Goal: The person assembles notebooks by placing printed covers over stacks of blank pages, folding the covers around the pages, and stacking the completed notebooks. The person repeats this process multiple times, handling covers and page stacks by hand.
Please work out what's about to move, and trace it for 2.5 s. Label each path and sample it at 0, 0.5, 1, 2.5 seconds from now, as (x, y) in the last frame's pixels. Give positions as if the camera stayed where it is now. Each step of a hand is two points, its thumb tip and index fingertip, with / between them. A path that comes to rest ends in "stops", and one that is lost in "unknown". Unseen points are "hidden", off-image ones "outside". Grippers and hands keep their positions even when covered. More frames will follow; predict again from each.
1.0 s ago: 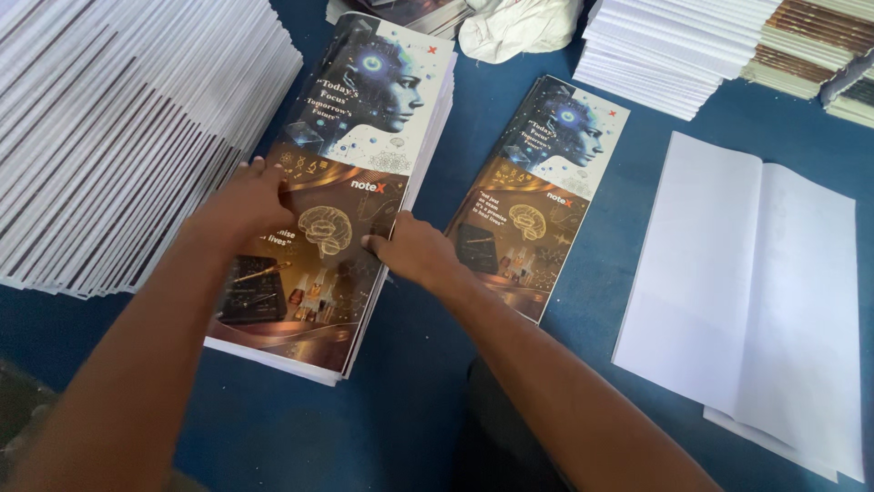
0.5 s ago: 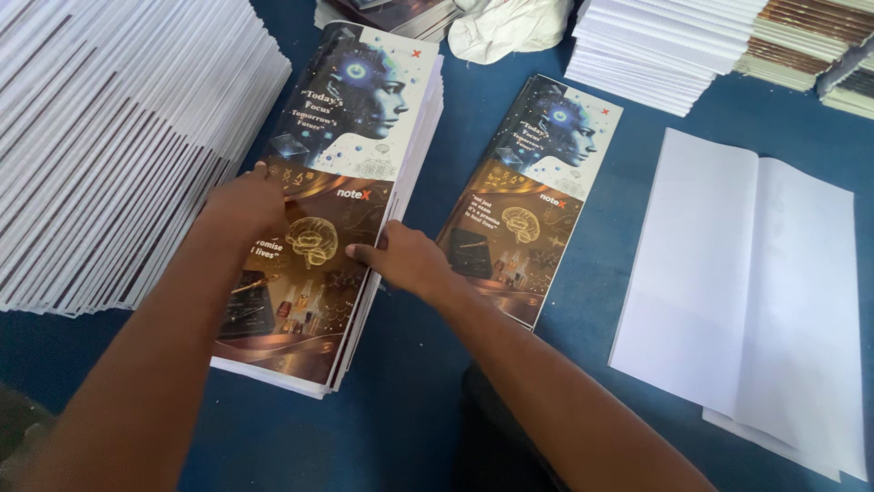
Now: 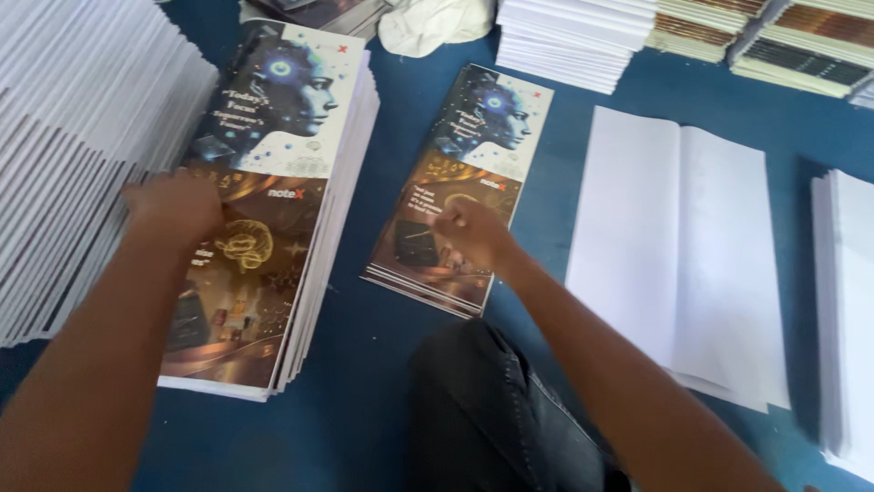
notebook with printed blue and brown cover: (257, 190) (238, 190) stops
left hand: (224, 220)/(203, 188) (425, 167)/(425, 152) (583, 275)/(576, 271) (604, 295)/(595, 316)
right hand: (431, 219)/(445, 228) (589, 277)/(596, 277) (634, 353)/(640, 325) (643, 344)/(644, 347)

